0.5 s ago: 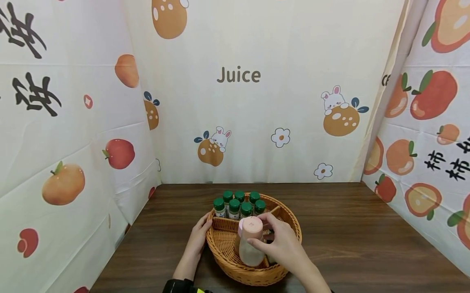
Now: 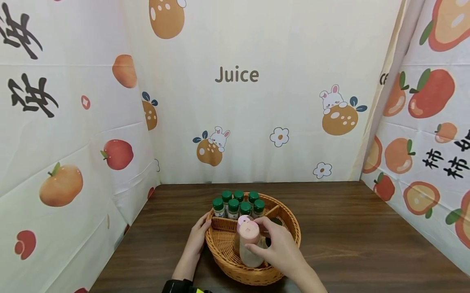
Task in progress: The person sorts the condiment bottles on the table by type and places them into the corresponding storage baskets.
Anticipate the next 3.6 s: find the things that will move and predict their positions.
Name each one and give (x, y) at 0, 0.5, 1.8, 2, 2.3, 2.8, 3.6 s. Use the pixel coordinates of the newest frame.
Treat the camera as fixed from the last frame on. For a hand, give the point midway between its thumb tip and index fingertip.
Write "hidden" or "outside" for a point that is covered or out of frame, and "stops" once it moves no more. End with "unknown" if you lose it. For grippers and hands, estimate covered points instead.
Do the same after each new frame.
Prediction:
right hand: (246, 237) (245, 245) (250, 247) (251, 246) (252, 245) (252, 242) unknown

